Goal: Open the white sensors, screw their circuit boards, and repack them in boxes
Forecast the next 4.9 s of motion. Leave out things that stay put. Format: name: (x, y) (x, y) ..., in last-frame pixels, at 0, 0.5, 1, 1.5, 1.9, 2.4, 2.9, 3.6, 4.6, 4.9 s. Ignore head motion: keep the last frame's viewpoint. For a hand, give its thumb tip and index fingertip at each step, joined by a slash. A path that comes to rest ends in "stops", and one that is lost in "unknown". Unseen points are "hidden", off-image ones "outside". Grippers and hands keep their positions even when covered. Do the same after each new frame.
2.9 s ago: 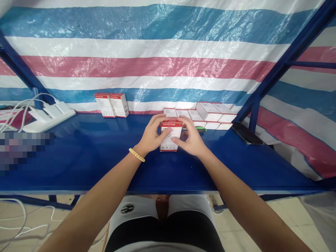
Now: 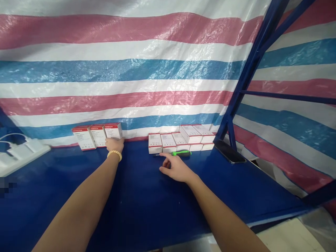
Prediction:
red and white carton: (155, 143) (155, 143) (155, 145) (143, 149) (131, 153) (143, 154) (151, 164) (144, 167) (141, 165) (141, 167)
green-handled screwdriver: (177, 153) (177, 153) (177, 153) (171, 162) (168, 165) (168, 170) stops
left hand: (124, 139)/(110, 139) (129, 151)/(124, 153) (156, 142)/(147, 144) unknown
right hand: (160, 168)/(157, 155) (169, 157)/(167, 150) (170, 157)/(169, 148) (172, 156)/(171, 150) (172, 158)/(170, 152) (166, 156)/(168, 149) (165, 163)/(164, 148) (162, 165)/(159, 153) (170, 156)/(164, 148) (165, 151)/(166, 156)

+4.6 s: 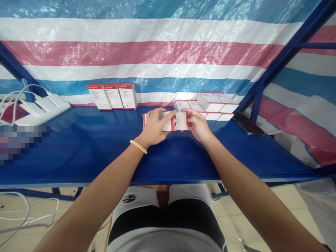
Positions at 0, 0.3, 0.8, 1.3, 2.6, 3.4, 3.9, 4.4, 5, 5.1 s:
red and white carton: (160, 122) (160, 123) (156, 122) (154, 121) (157, 124) (158, 124) (155, 120) (148, 116) (155, 122) (155, 121)
small white mounting bracket: hidden hidden hidden hidden hidden hidden (186, 113) (196, 127) (200, 128) (200, 128)
left hand: (170, 130)/(175, 112) (165, 130)/(178, 121) (163, 128)/(173, 115) (164, 125)/(169, 110) (168, 136)/(174, 112) (170, 132)/(174, 115) (168, 126)/(166, 106) (163, 121)/(161, 101) (166, 128)/(170, 111) (166, 128)/(171, 111)
right hand: (187, 119)/(181, 111) (183, 113)/(182, 119) (174, 132)/(170, 118) (174, 125)/(170, 126) (169, 137)/(171, 113) (170, 124)/(174, 125) (185, 110)/(186, 116) (194, 127)/(200, 128) (172, 128)/(169, 129) (173, 128)/(168, 128)

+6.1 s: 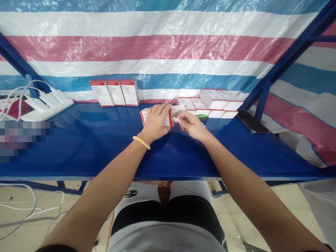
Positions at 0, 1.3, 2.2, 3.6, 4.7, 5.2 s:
red and white carton: (156, 118) (157, 120) (162, 123) (158, 123) (115, 106) (118, 108)
left hand: (168, 125)/(171, 106) (168, 126)/(174, 112) (171, 130)/(179, 115) (170, 131)/(175, 112) (129, 100)/(97, 94) (154, 106)/(132, 91)
right hand: (177, 119)/(179, 121) (175, 123)/(175, 122) (178, 127)/(175, 125) (177, 127)/(179, 132) (191, 119)/(196, 118) (187, 115)/(193, 118)

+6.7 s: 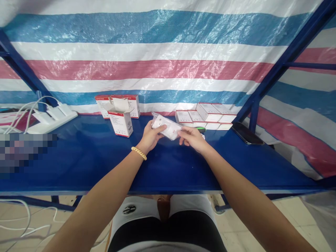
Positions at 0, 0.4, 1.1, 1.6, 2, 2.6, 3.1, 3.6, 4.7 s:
white sensor: (167, 127) (172, 130) (189, 121) (172, 128) (171, 125) (166, 134) (165, 132) (158, 127) (176, 134)
clear plastic bag: (165, 126) (170, 128) (163, 140) (167, 142) stops
left hand: (167, 125)/(160, 120) (164, 121)/(167, 122) (156, 125)/(153, 121) (169, 127)/(169, 128) (179, 138)/(170, 121) (163, 145)/(166, 126) (159, 140)/(165, 126) (154, 133)/(158, 118) (175, 141)/(176, 132)
right hand: (176, 132)/(175, 132) (177, 133)/(178, 132) (199, 117)/(196, 124) (172, 141)/(172, 132) (169, 143)/(170, 132) (175, 139)/(177, 140) (185, 135)/(187, 141) (218, 118)/(216, 121) (177, 135)/(178, 127)

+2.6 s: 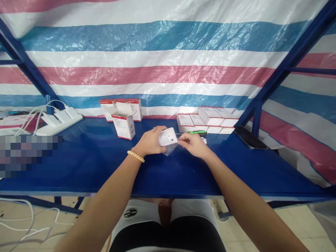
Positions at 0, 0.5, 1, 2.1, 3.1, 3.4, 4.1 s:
white sensor: (167, 137) (167, 136) (160, 130) (177, 137) (176, 133) (174, 132) (186, 143)
left hand: (165, 148)/(168, 130) (161, 143)/(166, 129) (156, 136)/(160, 122) (176, 144)/(177, 135) (178, 142)/(172, 132) (177, 141)/(171, 129) (180, 153)/(184, 129)
right hand: (177, 142)/(179, 144) (186, 138)/(189, 144) (220, 121)/(218, 125) (179, 138)/(180, 131) (181, 134)/(183, 131) (180, 132)/(181, 130) (184, 129)/(179, 136)

